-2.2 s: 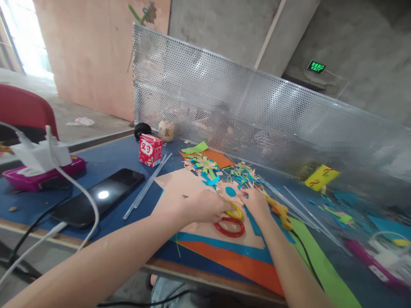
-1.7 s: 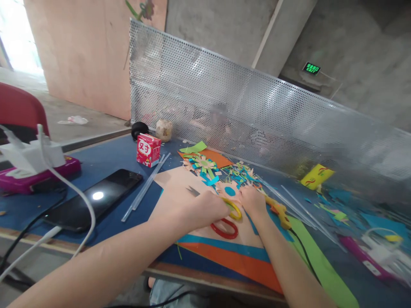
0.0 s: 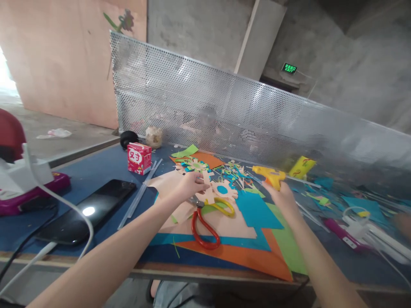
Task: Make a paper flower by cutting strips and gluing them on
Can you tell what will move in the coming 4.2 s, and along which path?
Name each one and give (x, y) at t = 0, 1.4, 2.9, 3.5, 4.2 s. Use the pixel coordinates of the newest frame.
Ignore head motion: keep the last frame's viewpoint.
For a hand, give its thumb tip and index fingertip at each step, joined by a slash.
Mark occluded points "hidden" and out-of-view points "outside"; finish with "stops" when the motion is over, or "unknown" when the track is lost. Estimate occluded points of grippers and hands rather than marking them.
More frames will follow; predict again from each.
yellow hot glue gun: (271, 176) (245, 172) (246, 172) (245, 173) (275, 199)
peach paper strip: (207, 187) (215, 191) (215, 190) (213, 191) (209, 184)
left hand: (212, 187)/(208, 181) (213, 186)/(213, 196) (213, 184)/(213, 193) (211, 185)/(212, 193) (213, 178)/(207, 188)
right hand: (265, 182)/(267, 184) (242, 182)/(249, 177) (244, 181)/(250, 179) (245, 181)/(249, 181) (275, 192)/(280, 202)

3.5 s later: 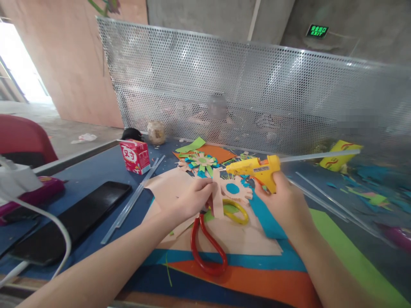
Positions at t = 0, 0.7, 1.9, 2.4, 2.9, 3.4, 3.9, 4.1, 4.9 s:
yellow hot glue gun: (259, 169) (304, 201) (317, 217) stops
peach paper flower with blue center: (232, 188) (232, 188) (229, 188) (229, 184) (245, 166) (239, 168) stops
peach paper strip: (217, 193) (211, 185) (215, 192) (213, 189) (207, 174) (217, 205) (217, 211) stops
left hand: (214, 186)/(215, 196) (216, 178)/(209, 190) (221, 183)/(212, 193) (217, 180)/(213, 185) (205, 166)/(206, 170) (223, 185)/(223, 188) (226, 191)/(227, 190) (226, 190)/(227, 190) (226, 192)/(227, 196)
right hand: (259, 180)/(265, 180) (304, 190)/(312, 205) (244, 185)/(245, 184) (237, 183)/(246, 176) (250, 171)/(256, 175) (244, 177)/(250, 181) (243, 177)/(258, 188) stops

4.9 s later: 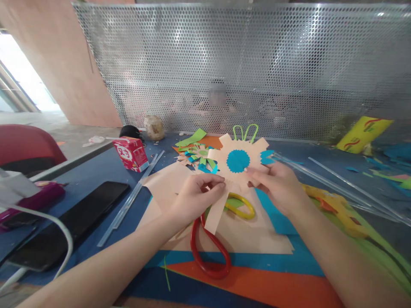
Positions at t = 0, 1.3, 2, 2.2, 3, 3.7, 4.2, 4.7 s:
peach paper flower with blue center: (238, 161) (237, 162) (236, 163) (235, 165) (233, 165) (232, 167) (242, 157) (248, 151)
peach paper strip: (216, 210) (215, 212) (215, 205) (215, 202) (213, 205) (212, 206) (216, 197) (221, 160)
left hand: (226, 186)/(227, 191) (227, 186)/(224, 187) (229, 181)/(224, 193) (230, 181)/(222, 192) (230, 181)/(223, 191) (231, 182)/(224, 181) (232, 186)/(225, 175) (211, 166)/(214, 180)
right hand: (245, 170)/(260, 181) (244, 170)/(246, 175) (242, 171)/(248, 181) (242, 172)/(247, 179) (241, 172)/(248, 177) (239, 175)/(245, 169) (248, 166)/(251, 171) (263, 161)/(266, 160)

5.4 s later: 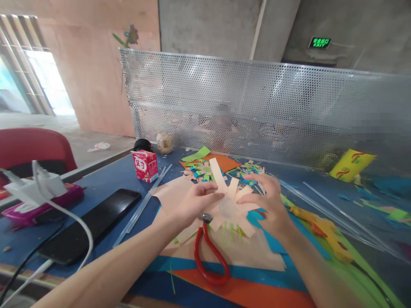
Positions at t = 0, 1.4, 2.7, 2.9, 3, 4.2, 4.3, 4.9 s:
yellow hot glue gun: (322, 231) hidden (262, 179) (264, 190) (268, 189) (296, 204) (298, 206) (316, 227)
peach paper flower with blue center: (228, 208) (223, 216) (217, 213) (216, 213) (215, 213) (221, 213) (220, 212) (239, 196)
peach paper strip: (217, 174) (221, 174) (218, 175) (215, 176) (214, 177) (215, 188) (215, 187) hidden
left hand: (224, 195)/(220, 192) (222, 189)/(221, 187) (217, 184)/(219, 188) (217, 185)/(217, 189) (217, 187)/(216, 189) (220, 188)/(218, 179) (220, 187)/(218, 178) (234, 226)/(254, 230)

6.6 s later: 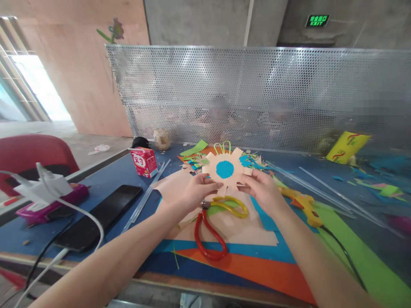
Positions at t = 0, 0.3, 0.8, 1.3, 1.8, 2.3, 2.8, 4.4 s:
yellow hot glue gun: (303, 204) (303, 204) (303, 204) (303, 204) (303, 204) (303, 204) (303, 204) (288, 194)
peach paper flower with blue center: (225, 169) (223, 168) (219, 165) (219, 164) (218, 163) (222, 168) (220, 170) (226, 220)
left hand: (225, 185)/(213, 184) (224, 183)/(215, 184) (222, 180)/(211, 183) (222, 179)/(212, 181) (219, 177)/(210, 180) (225, 181)/(216, 183) (222, 182)/(217, 183) (221, 184)/(221, 179)
right hand: (240, 175)/(237, 172) (232, 182)/(237, 170) (219, 190)/(224, 179) (219, 185)/(220, 187) (220, 186)/(221, 187) (230, 181)/(230, 179) (229, 182)/(231, 182) (280, 193)/(291, 199)

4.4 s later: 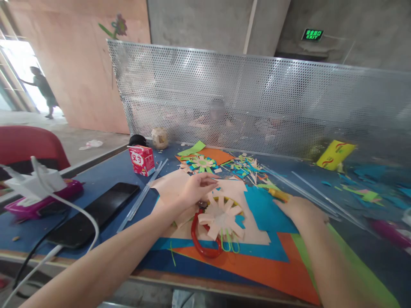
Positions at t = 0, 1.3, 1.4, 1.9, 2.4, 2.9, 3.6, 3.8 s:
yellow hot glue gun: (281, 196) (251, 177) (251, 178) (251, 178) (253, 178) (253, 178) (247, 184) (267, 180)
right hand: (274, 195)/(284, 201) (249, 187)/(259, 182) (249, 186)/(259, 181) (252, 187)/(258, 182) (253, 188)/(259, 184) (255, 189)/(259, 186) (247, 194)/(254, 190) (266, 189)/(278, 189)

